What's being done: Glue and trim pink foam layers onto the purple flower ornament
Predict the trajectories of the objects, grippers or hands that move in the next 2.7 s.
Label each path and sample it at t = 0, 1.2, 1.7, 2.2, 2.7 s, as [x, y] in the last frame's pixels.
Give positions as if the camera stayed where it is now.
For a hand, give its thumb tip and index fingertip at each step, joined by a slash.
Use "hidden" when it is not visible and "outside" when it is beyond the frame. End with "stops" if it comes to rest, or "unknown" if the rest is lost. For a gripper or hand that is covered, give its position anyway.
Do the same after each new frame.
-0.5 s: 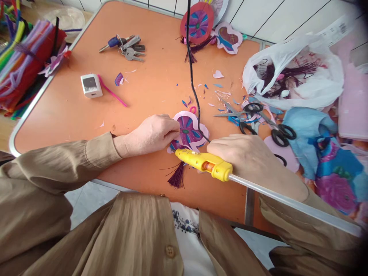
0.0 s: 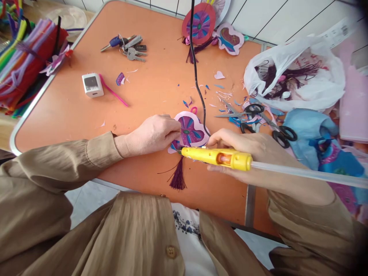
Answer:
yellow hot glue gun: [217, 158] [203, 149] [209, 148] [262, 122] [246, 106]
left hand: [179, 132]/[175, 138] [178, 133]/[175, 138] [178, 133]/[175, 138] [178, 138]/[174, 147] [186, 141]/[174, 150]
right hand: [204, 164]/[211, 150] [190, 160]/[214, 154] [197, 160]/[220, 152] [221, 134]/[236, 133] [225, 116]/[244, 111]

